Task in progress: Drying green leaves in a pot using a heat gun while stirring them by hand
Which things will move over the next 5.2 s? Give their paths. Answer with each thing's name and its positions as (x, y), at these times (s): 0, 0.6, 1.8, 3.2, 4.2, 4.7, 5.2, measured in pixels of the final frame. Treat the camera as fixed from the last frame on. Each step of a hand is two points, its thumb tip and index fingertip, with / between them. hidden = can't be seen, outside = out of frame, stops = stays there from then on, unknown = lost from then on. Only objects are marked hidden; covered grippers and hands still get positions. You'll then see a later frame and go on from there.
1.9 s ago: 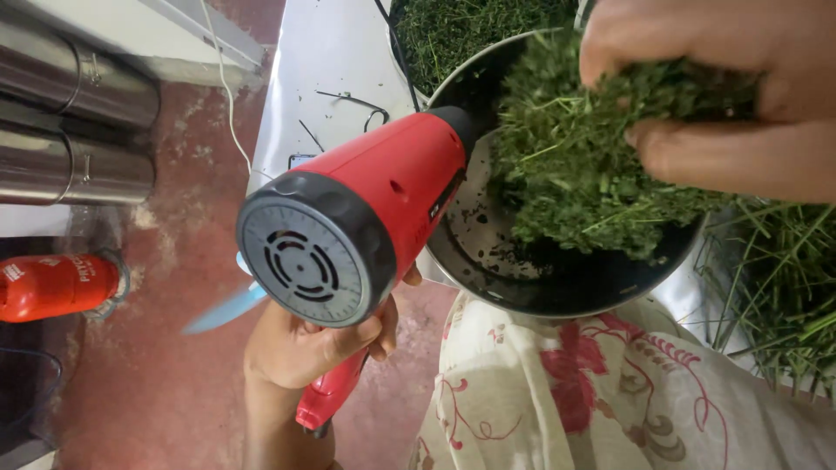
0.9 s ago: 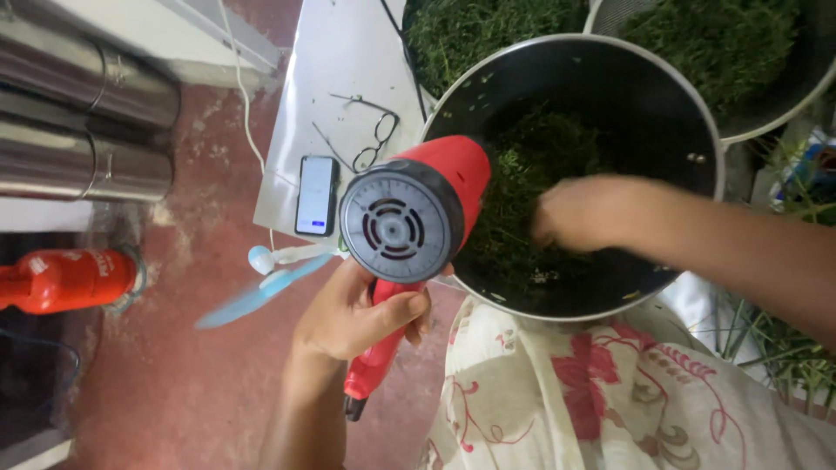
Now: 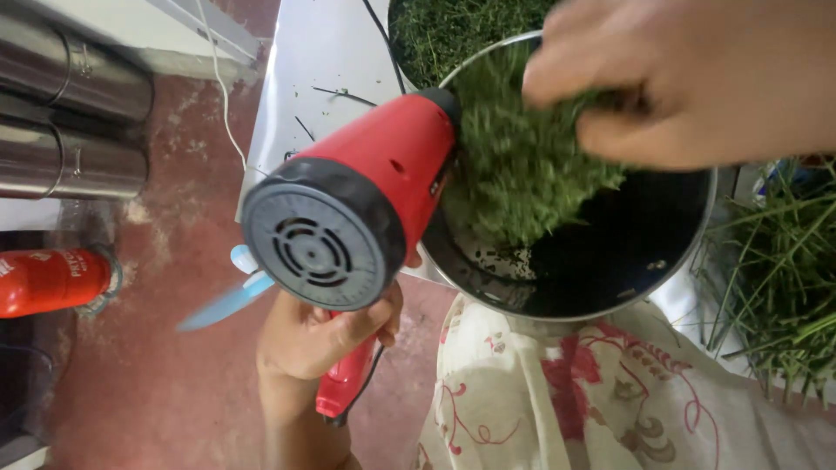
red heat gun: (366, 189) (429, 211) (550, 115) (531, 129) (576, 200) (503, 164) (535, 155)
bunch of green leaves: (529, 150) (580, 196) stops
left hand: (389, 299)/(411, 285) (436, 319)/(437, 309) (548, 201)/(547, 182) (532, 225)/(529, 194) (574, 286)/(570, 255) (519, 246)/(514, 229) (536, 243)/(522, 187)
right hand: (578, 119)/(565, 111) (609, 117)/(580, 111) (746, 30)/(732, 32) (765, 25)/(744, 28) (757, 25)/(745, 26) stops

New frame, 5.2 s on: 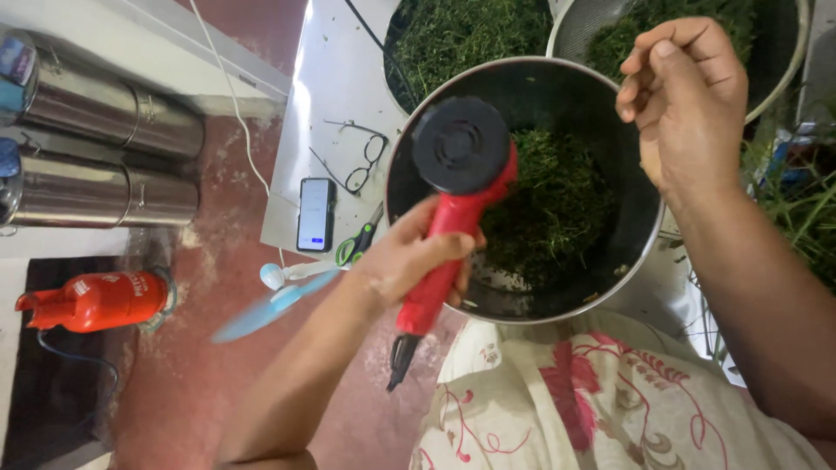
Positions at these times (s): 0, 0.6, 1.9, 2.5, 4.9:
red heat gun: (473, 170) (487, 172) (375, 242) (331, 265) hidden
bunch of green leaves: (546, 209) (546, 209) (515, 204) (510, 247) (467, 196)
left hand: (469, 247)/(473, 199) (487, 239)/(490, 211) (391, 337)/(404, 314) (329, 363)/(336, 376) unknown
right hand: (659, 46)/(647, 47) (659, 50)/(651, 52) (539, 221)/(530, 183) (505, 231)/(496, 165) (527, 201)/(518, 155)

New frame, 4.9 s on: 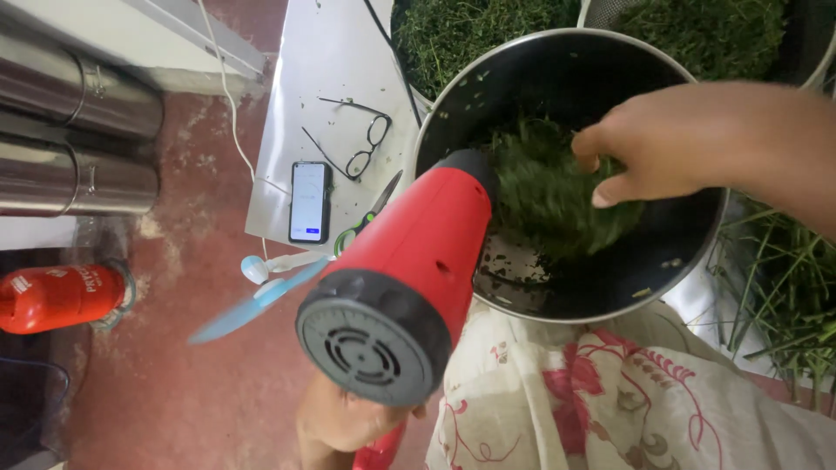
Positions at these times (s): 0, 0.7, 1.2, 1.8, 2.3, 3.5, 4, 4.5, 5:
red heat gun: hidden (390, 200) (381, 221) (380, 243) (395, 231) (461, 216) (569, 201) (539, 139) (582, 177)
bunch of green leaves: (555, 189) (545, 228) (536, 224) (532, 198) (549, 204) (715, 215) stops
right hand: (595, 194)/(578, 143) (598, 218)/(576, 217) (553, 225)/(506, 188) (593, 157)/(573, 119) (616, 207)/(620, 205) (705, 83)/(691, 92) (749, 70)/(715, 82) (756, 68)/(720, 81) (752, 64)/(721, 80)

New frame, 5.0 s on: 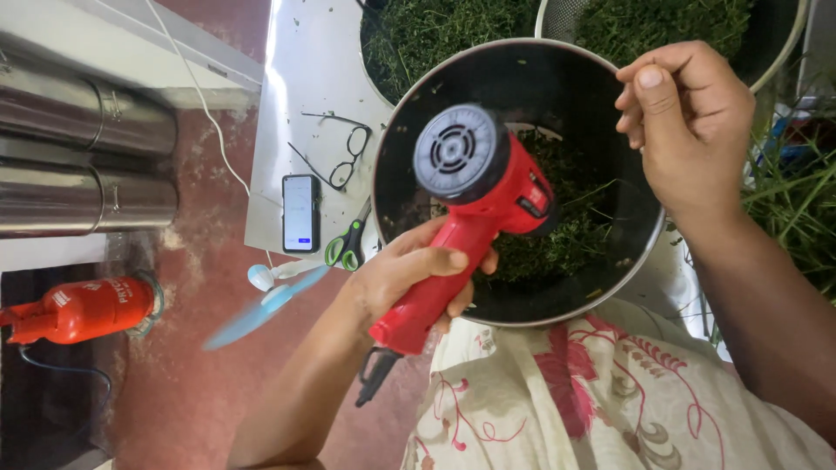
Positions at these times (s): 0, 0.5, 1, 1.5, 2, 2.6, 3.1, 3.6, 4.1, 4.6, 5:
red heat gun: (494, 183) (425, 176) (409, 198) (442, 151) (372, 196) (265, 265) (376, 270) (249, 209) (257, 193) (397, 119) (431, 131)
bunch of green leaves: (555, 228) (555, 228) (555, 228) (555, 228) (510, 215) (528, 178) (515, 201) stops
left hand: (464, 259)/(485, 234) (416, 260)/(435, 238) (409, 274)/(420, 254) (447, 223)/(452, 216) (372, 286)/(395, 237) (271, 387)/(325, 345) (377, 362)/(388, 360) (341, 332)/(373, 287) (369, 295)/(367, 251) (397, 228)/(376, 134) (415, 228)/(420, 183)
right hand: (646, 63)/(627, 78) (640, 67)/(623, 80) (634, 67)/(621, 83) (602, 97)/(592, 109) (557, 241)/(539, 197) (589, 125)/(550, 69) (557, 120)/(544, 116) (573, 133)/(558, 131) (579, 121)/(565, 123) (615, 100)/(606, 94) (626, 93)/(621, 85)

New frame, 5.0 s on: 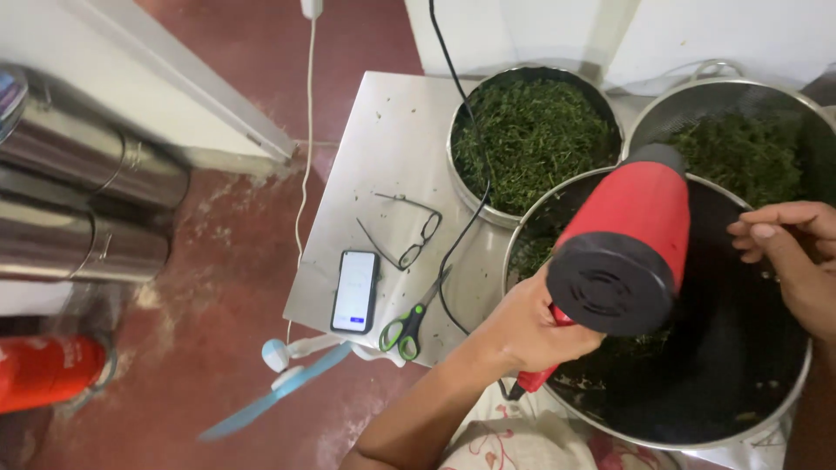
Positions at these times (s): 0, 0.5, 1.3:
red heat gun: (627, 235) (577, 215) (565, 212)
left hand: (600, 326)/(602, 281) (585, 313)/(582, 316) (580, 304)/(577, 313)

